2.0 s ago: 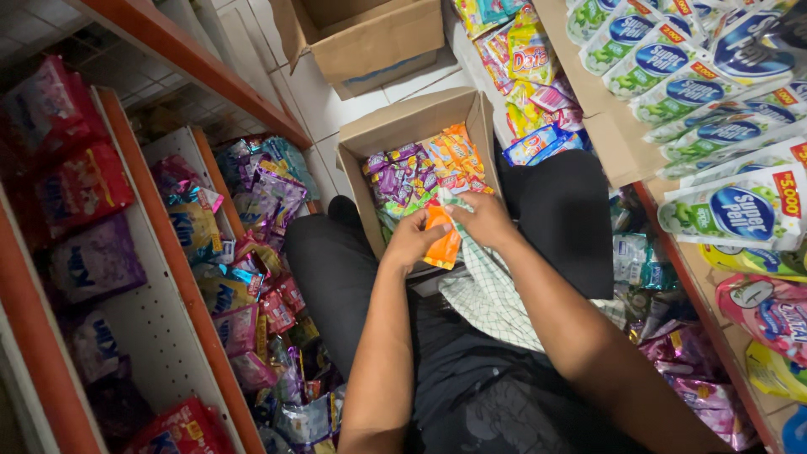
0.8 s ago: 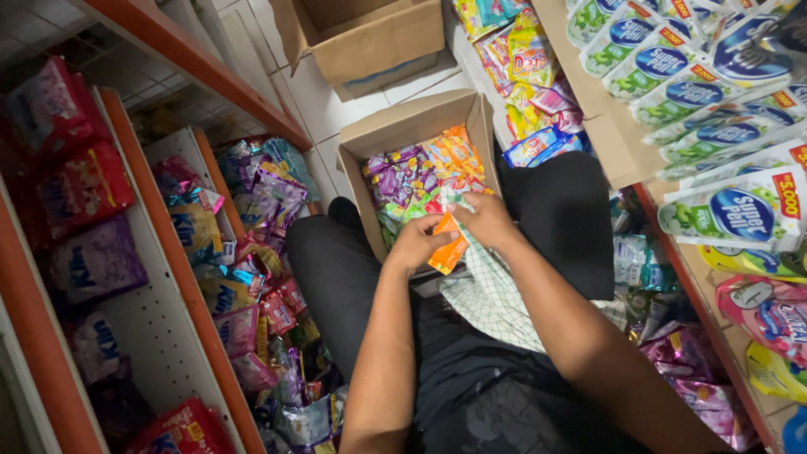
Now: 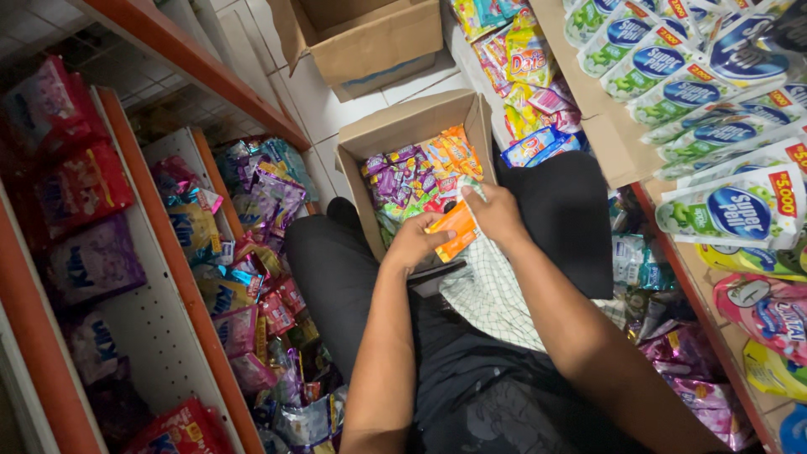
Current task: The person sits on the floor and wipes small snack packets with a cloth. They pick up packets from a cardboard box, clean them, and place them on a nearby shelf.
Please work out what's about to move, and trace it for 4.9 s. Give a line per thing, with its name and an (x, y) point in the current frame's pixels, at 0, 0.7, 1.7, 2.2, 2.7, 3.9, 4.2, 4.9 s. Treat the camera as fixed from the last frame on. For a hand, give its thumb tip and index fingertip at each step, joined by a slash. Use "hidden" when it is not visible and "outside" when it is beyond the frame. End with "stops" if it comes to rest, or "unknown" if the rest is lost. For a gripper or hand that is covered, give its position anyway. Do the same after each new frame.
orange snack packet: (454, 231) (435, 221) (442, 215) (437, 220) (439, 231) (441, 234) (443, 233) (447, 242)
left hand: (453, 233)/(452, 223) (434, 216)/(425, 200) (442, 220)/(438, 209) (434, 214)/(426, 203) (443, 222)/(438, 212) (446, 222)/(446, 211) (446, 221)/(446, 212) (453, 231)/(452, 228)
right hand: (463, 190)/(465, 194) (452, 209)/(453, 202) (459, 192)/(459, 189) (453, 200)/(456, 201) (447, 206)/(453, 208) (452, 203)/(465, 185) (450, 208)/(460, 206) (450, 214)/(449, 207)

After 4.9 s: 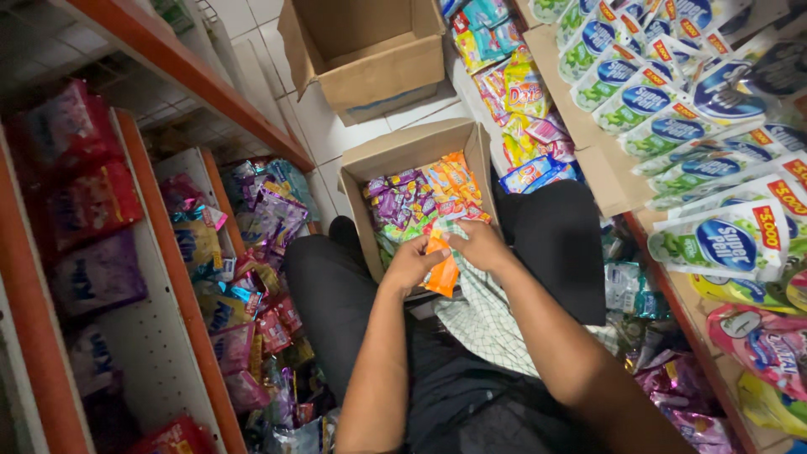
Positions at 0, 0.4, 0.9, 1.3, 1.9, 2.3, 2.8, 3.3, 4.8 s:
left hand: (448, 251)/(446, 248) (448, 252)/(446, 250) (453, 257)/(451, 255) (455, 265)/(454, 258) (442, 250)/(439, 240) (436, 239)/(436, 230) (437, 239)/(440, 230) (440, 244)/(440, 234) (444, 246)/(441, 237)
right hand: (445, 235)/(444, 228) (451, 223)/(450, 224) (448, 226)/(452, 228) (447, 230)/(451, 227) (454, 222)/(455, 220) (449, 227)/(448, 225) (445, 226)/(442, 220) (455, 217)/(452, 217) (443, 231)/(446, 227)

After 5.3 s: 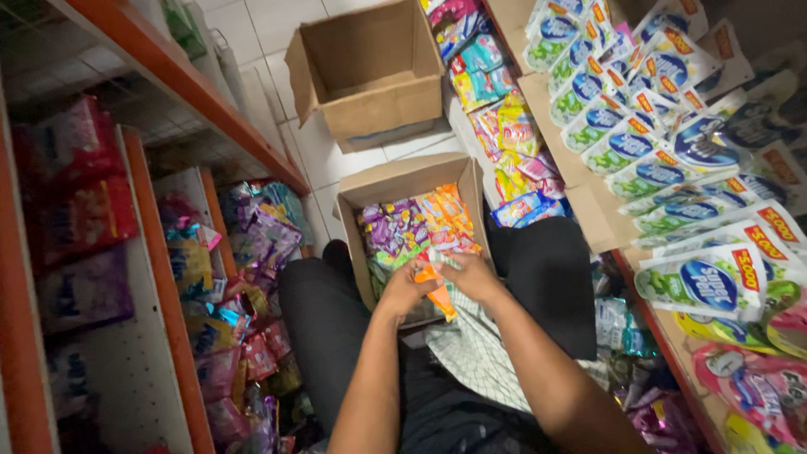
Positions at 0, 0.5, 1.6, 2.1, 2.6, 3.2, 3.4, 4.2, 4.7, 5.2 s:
orange snack packet: (436, 290) (433, 288) (439, 282) (436, 284) (436, 288) (438, 293) (441, 293) (430, 277) stops
left hand: (441, 282)/(435, 271) (440, 281)/(437, 271) (436, 273)/(437, 264) (440, 276)/(441, 264) (442, 279)/(444, 267) (447, 284)/(447, 274) (449, 288)/(451, 278) (429, 263)/(433, 256) (430, 265)/(433, 256) (424, 261)/(428, 254)
right hand: (438, 265)/(443, 255) (437, 261)/(445, 254) (466, 239)/(453, 246) (451, 250)/(452, 249) (446, 259)/(448, 258) (446, 263)/(448, 259) (450, 255)/(454, 260) (462, 242)/(460, 241) (441, 264)/(447, 256) (441, 268)/(448, 261)

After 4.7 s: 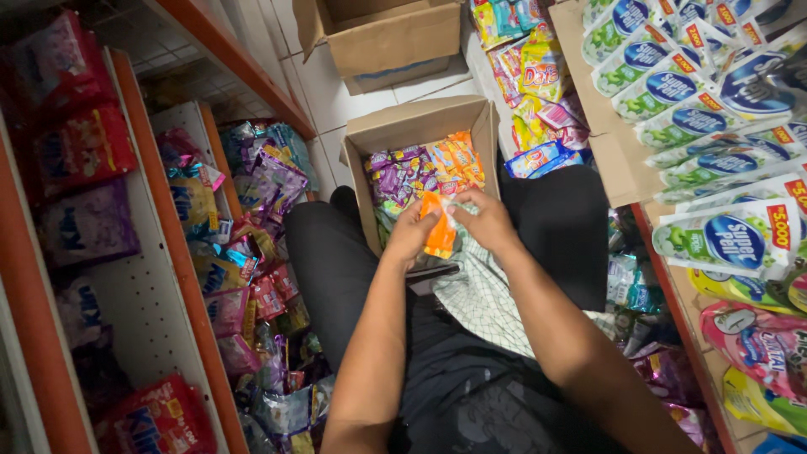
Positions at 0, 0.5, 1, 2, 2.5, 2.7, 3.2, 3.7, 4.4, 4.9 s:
left hand: (438, 210)/(441, 202) (432, 206)/(437, 199) (430, 205)/(434, 197) (430, 206)/(435, 196) (432, 211)/(439, 200) (429, 212)/(435, 200) (429, 216)/(437, 201) (431, 212)/(438, 202) (424, 204)/(431, 197) (422, 201)/(428, 196)
right hand: (449, 210)/(456, 202) (449, 214)/(457, 208) (445, 216)/(455, 212) (444, 224)/(456, 227) (447, 214)/(458, 223) (444, 220)/(447, 219) (444, 219)/(450, 217) (447, 214)/(448, 221) (440, 240)/(448, 231) (442, 231)/(450, 225)

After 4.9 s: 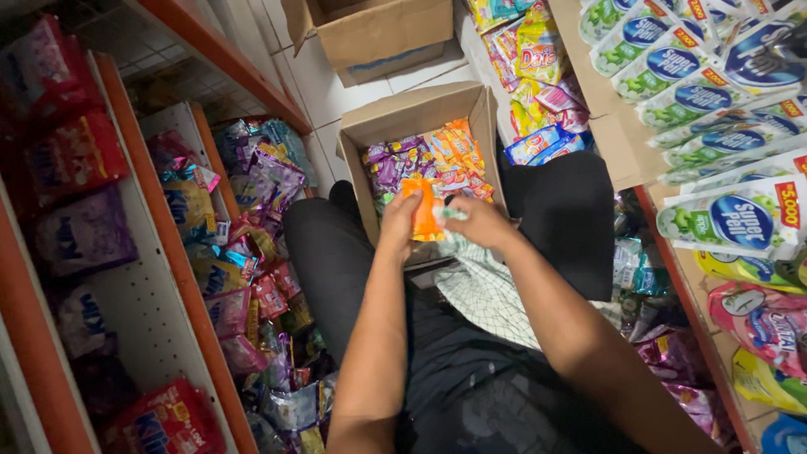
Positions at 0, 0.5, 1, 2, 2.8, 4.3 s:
orange snack packet: (422, 209) (422, 208) (424, 206) (432, 209) (440, 221) (444, 222)
left hand: (420, 192)/(427, 187) (418, 191)/(425, 186) (417, 191)/(425, 184) (409, 187)/(432, 192) (423, 192)/(442, 203) (427, 193)/(449, 202)
right hand: (441, 223)/(450, 216) (437, 235)/(450, 227) (436, 233)/(445, 219) (432, 230)/(447, 218) (438, 235)/(458, 223) (448, 200)/(463, 200)

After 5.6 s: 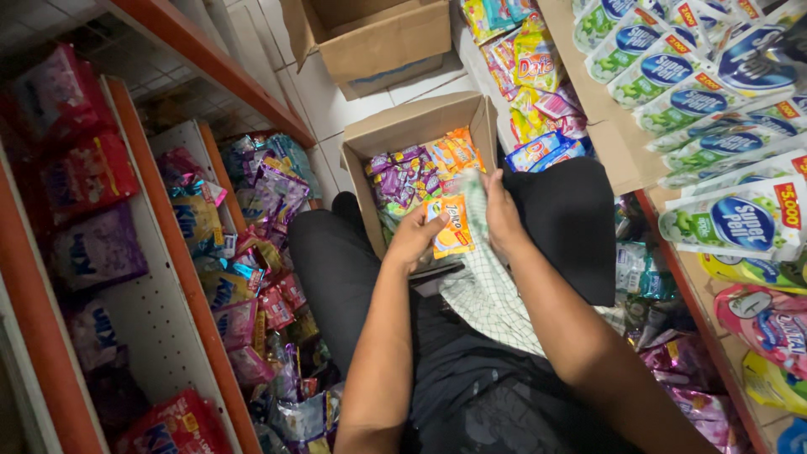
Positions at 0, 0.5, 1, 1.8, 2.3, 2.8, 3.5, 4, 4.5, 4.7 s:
orange snack packet: (449, 226) (444, 227) (446, 229) (449, 241) (452, 242) (452, 245) (453, 243) (457, 237) (451, 227) (444, 221)
left hand: (446, 215)/(448, 206) (449, 220)/(449, 211) (452, 220)/(451, 211) (456, 229)/(457, 225) (459, 234)/(459, 229) (461, 238)/(460, 232) (466, 241)/(459, 232) (461, 236)/(456, 227) (454, 223)/(452, 217) (442, 212)/(442, 207)
right hand: (498, 171)/(468, 171) (456, 199)/(454, 204) (455, 200)/(458, 196) (453, 213)/(454, 205) (463, 189)/(454, 197) (452, 204)/(458, 206) (457, 203)/(463, 208) (467, 193)/(470, 195) (464, 191)/(466, 188) (468, 185)/(459, 197)

